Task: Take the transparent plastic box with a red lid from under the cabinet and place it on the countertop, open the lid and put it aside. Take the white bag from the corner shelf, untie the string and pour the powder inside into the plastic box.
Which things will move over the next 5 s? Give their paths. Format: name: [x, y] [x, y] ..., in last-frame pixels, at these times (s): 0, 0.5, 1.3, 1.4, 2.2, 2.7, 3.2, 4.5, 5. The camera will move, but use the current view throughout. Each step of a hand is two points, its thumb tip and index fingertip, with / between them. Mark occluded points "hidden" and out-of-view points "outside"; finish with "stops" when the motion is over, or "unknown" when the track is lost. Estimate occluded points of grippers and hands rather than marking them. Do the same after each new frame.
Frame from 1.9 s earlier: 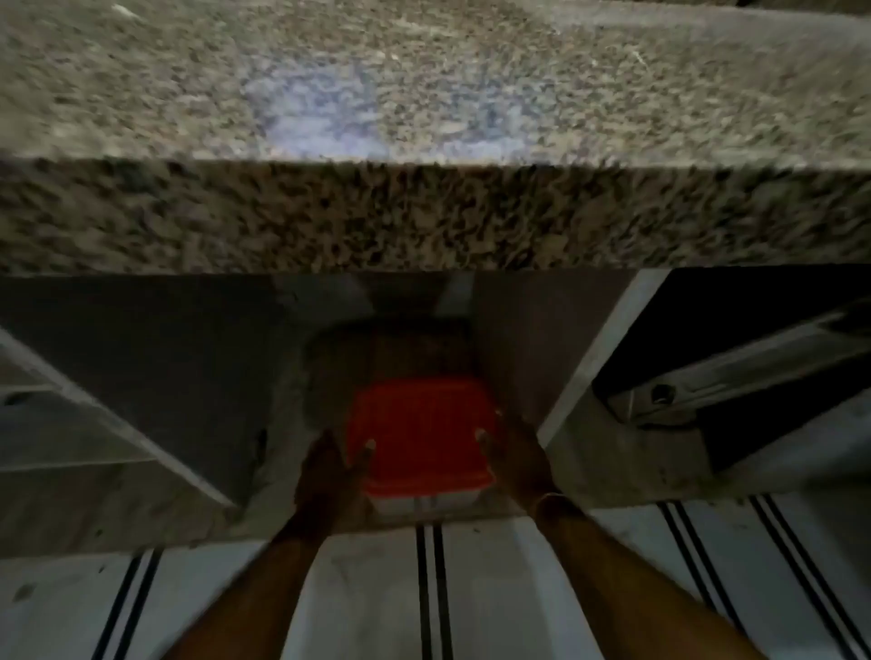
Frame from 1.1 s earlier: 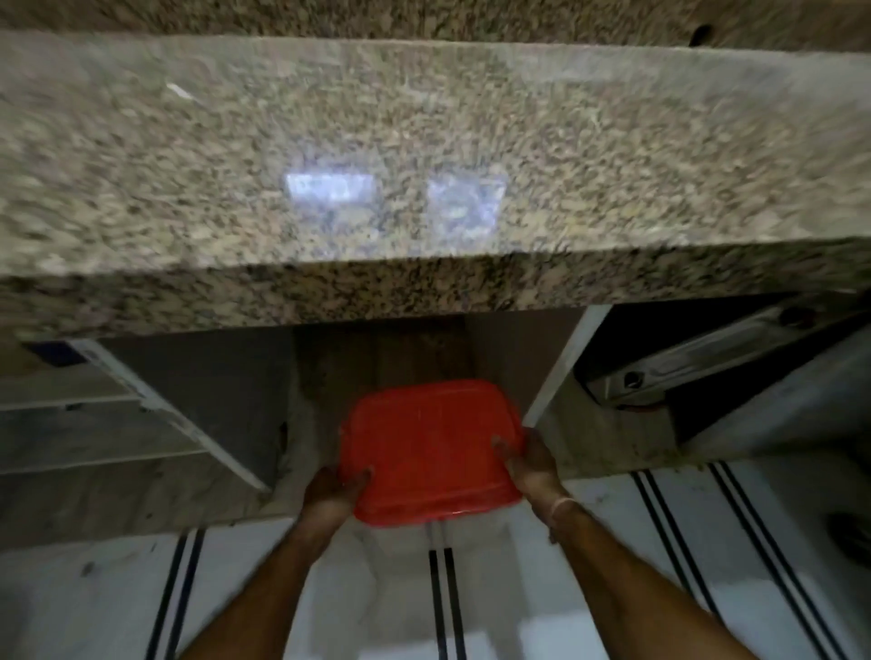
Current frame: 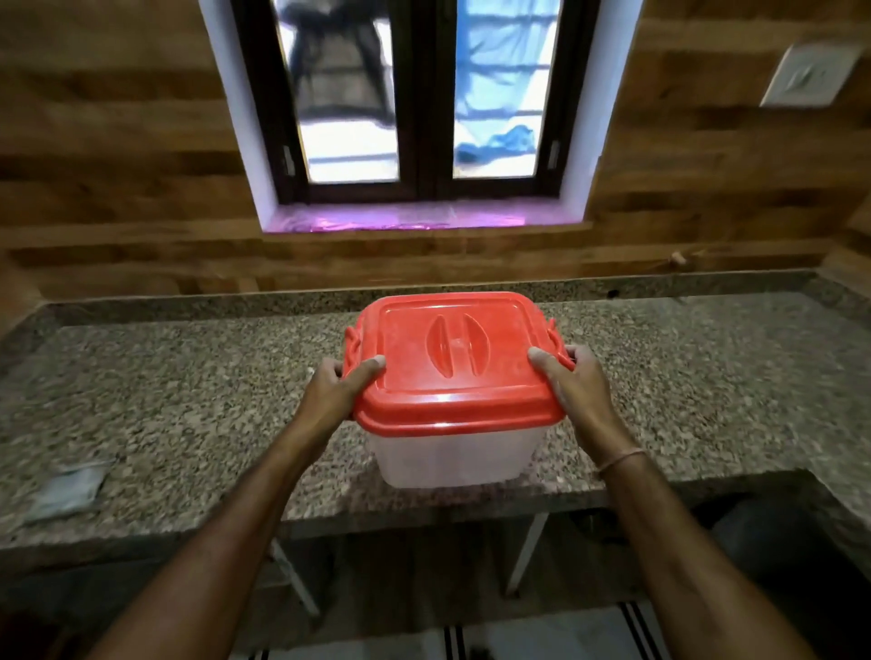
transparent plastic box: [456, 452] [458, 351] [421, 320] stops
red plastic lid: [456, 359] [444, 322] [425, 322] [427, 326] [424, 322] [477, 288] [593, 345] [564, 372] [564, 372]
left hand: [383, 358]/[370, 369] [382, 311]/[372, 332] [349, 288]/[361, 303] [372, 297]/[362, 304] [372, 287]/[342, 290] [423, 239]/[392, 241] [527, 303]/[490, 280] [430, 293]/[384, 271] [124, 281]/[61, 248]
right hand: [534, 348]/[549, 345] [495, 308]/[512, 312] [490, 289]/[488, 328] [495, 289]/[491, 325] [483, 282]/[483, 292] [525, 274]/[533, 280] [633, 330]/[638, 334] [476, 258]/[476, 252] [203, 229]/[210, 219]

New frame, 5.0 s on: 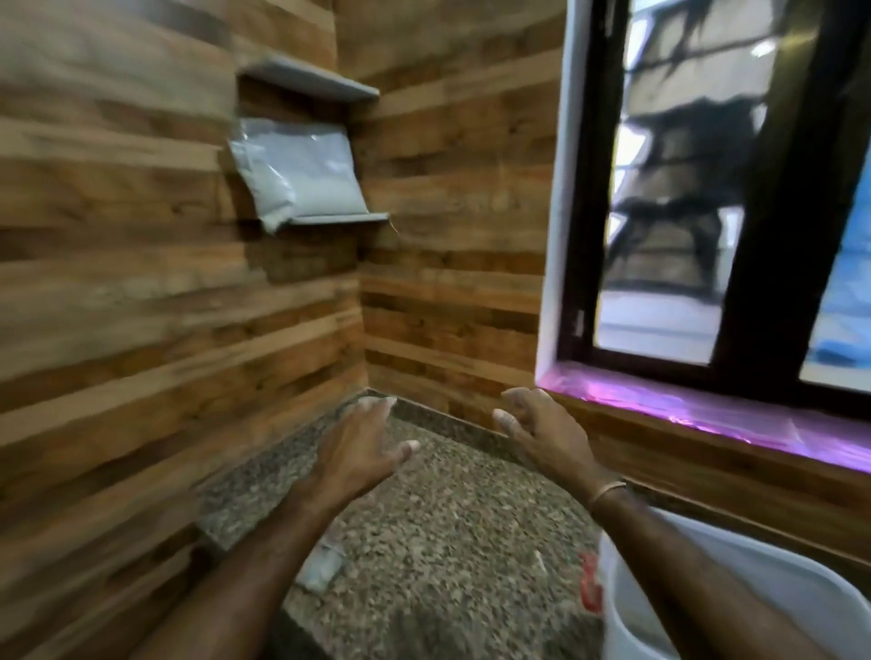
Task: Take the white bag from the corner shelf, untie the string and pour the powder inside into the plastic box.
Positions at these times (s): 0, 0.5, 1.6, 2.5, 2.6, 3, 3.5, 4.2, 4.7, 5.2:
white zippered bag: [299, 173] [299, 173] [355, 213] [454, 304] [461, 351] [474, 537] [450, 593] [488, 579] [483, 599] [474, 623]
left hand: [419, 441]/[392, 397] [322, 279]/[301, 250] [248, 113]/[245, 119] [350, 196]/[347, 205] [377, 249]/[371, 261] [421, 469]/[407, 486] [379, 545]/[365, 558] [361, 545]/[364, 540] [369, 554]/[343, 559] [453, 521]/[438, 519]
right hand: [495, 412]/[502, 398] [378, 266]/[384, 261] [302, 138]/[304, 129] [451, 208]/[466, 215] [478, 261]/[496, 265] [521, 452]/[536, 448] [483, 506]/[491, 509] [366, 533]/[375, 550] [419, 508]/[423, 520] [475, 484]/[484, 501]

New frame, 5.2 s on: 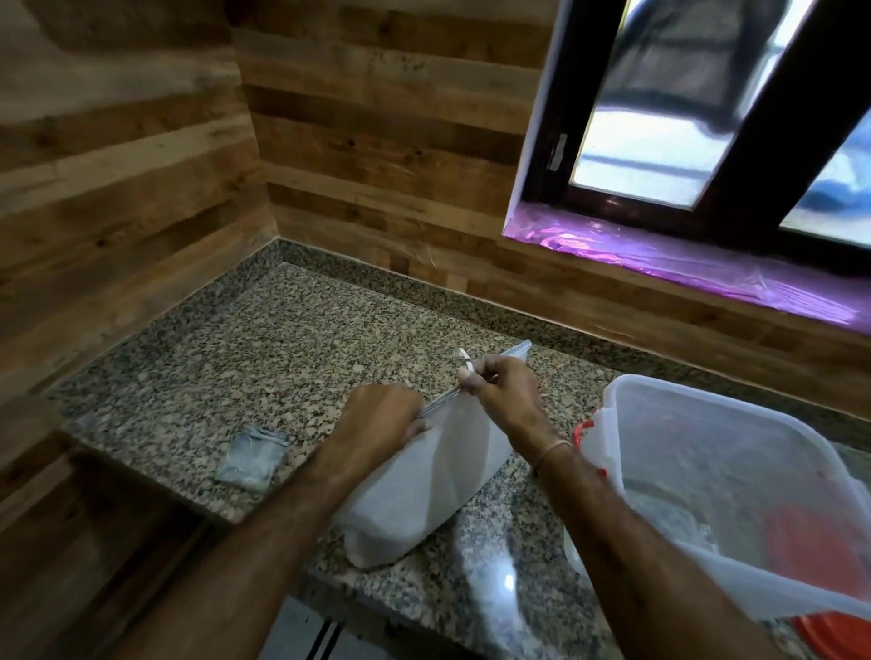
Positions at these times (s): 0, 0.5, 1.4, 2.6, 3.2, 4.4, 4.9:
white zippered bag: [429, 469] [409, 436] [383, 438] [385, 445] [386, 459] [385, 471] [386, 473]
left hand: [437, 417]/[414, 413] [369, 416]/[360, 405] [268, 456]/[271, 469] [267, 462]/[255, 454] [298, 470]/[300, 455] [306, 528]/[312, 472] [276, 462]/[307, 479]
right hand: [459, 370]/[470, 387] [496, 324]/[498, 332] [477, 357]/[471, 365] [487, 366]/[471, 361] [475, 389]/[474, 392] [496, 407]/[483, 391] [467, 385]/[480, 415]

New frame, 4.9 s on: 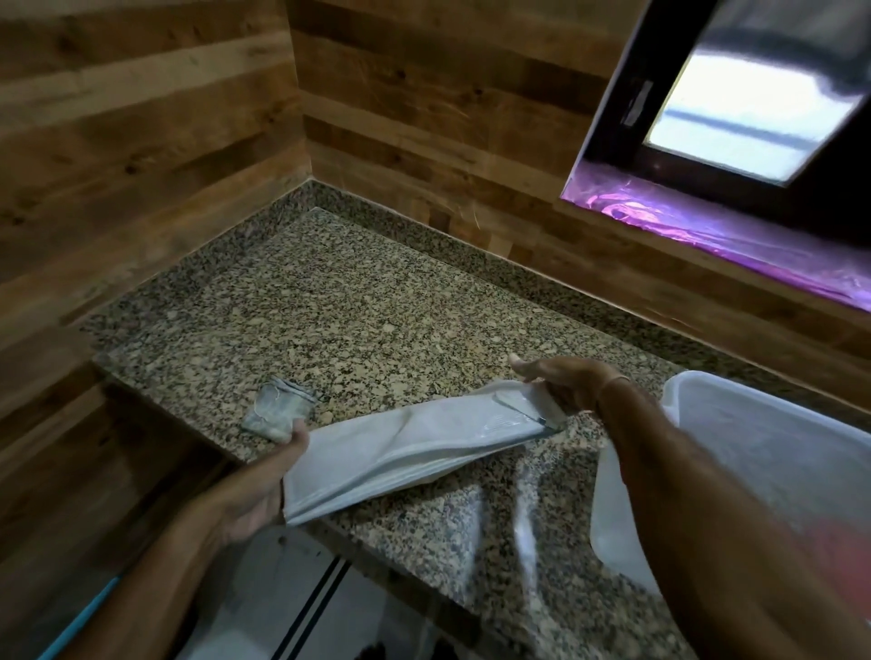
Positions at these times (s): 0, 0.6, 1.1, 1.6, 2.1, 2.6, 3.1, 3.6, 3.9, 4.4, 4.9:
white zippered bag: [415, 446] [408, 443] [418, 389] [742, 300] [836, 445] [837, 467] [825, 474] [810, 478] [785, 473] [822, 491] [853, 494]
left hand: [306, 426]/[334, 443] [345, 422]/[355, 451] [340, 375]/[350, 400] [648, 258]/[651, 275] [770, 422]/[743, 424] [783, 412]/[748, 439] [854, 491]/[860, 459] [755, 388]/[690, 370] [704, 389]/[681, 385] [734, 432]/[715, 406] [732, 430]/[746, 421]
right hand: [508, 363]/[517, 395] [460, 406]/[467, 416] [499, 362]/[508, 367] outside outside outside outside outside outside outside outside

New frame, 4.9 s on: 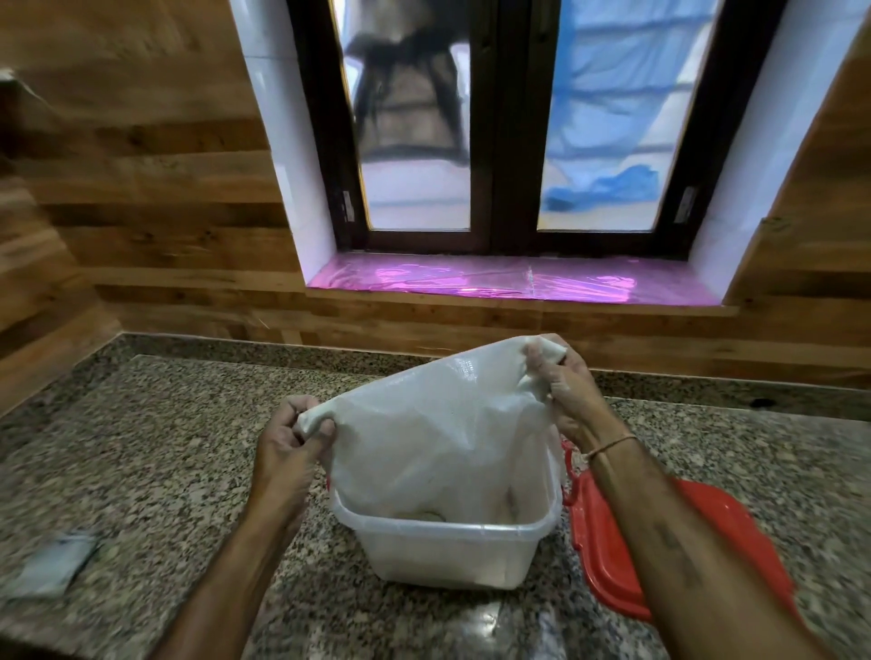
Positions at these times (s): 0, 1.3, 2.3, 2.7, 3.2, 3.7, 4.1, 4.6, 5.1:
left hand: [336, 423]/[324, 413] [408, 393]/[393, 405] [426, 348]/[416, 365] [414, 349]/[412, 358] [466, 311]/[452, 308] [488, 324]/[482, 328] [419, 406]/[405, 401] [393, 393]/[380, 401] [375, 372]/[358, 369]
right hand: [526, 344]/[527, 351] [509, 382]/[524, 393] [508, 395]/[500, 400] [507, 401]/[525, 414] [503, 406]/[525, 413] [498, 375]/[496, 375] [515, 360]/[510, 371] [490, 354]/[515, 297] [441, 347]/[454, 348]

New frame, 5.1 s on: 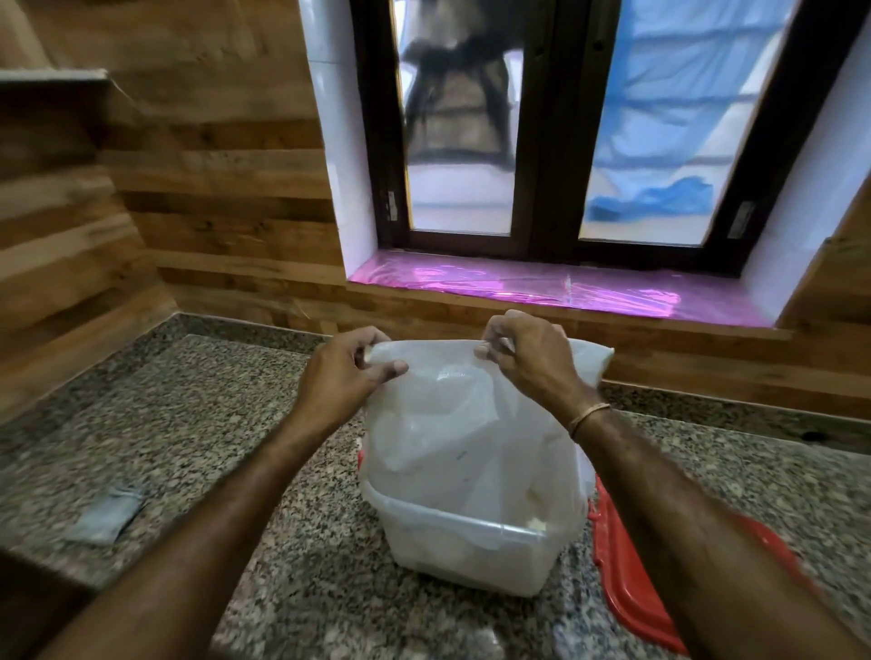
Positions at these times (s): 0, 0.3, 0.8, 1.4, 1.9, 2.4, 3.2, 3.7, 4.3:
white zippered bag: [470, 429] [466, 416] [465, 413] [477, 431] [472, 430] [471, 420] [470, 403] [476, 397] [465, 378]
left hand: [409, 364]/[393, 360] [405, 349]/[392, 332] [386, 421]/[377, 426] [402, 384]/[395, 378] [389, 368]/[379, 373] [371, 358]/[369, 358] [390, 377]/[377, 358] [392, 422]/[389, 408] [378, 376]/[377, 363]
right hand: [474, 346]/[486, 348] [440, 341]/[465, 346] [452, 331]/[474, 341] [451, 369]/[471, 376] [483, 366]/[497, 355] [579, 359]/[580, 354] [548, 382]/[546, 368] [565, 381]/[563, 377] [546, 419]/[545, 400]

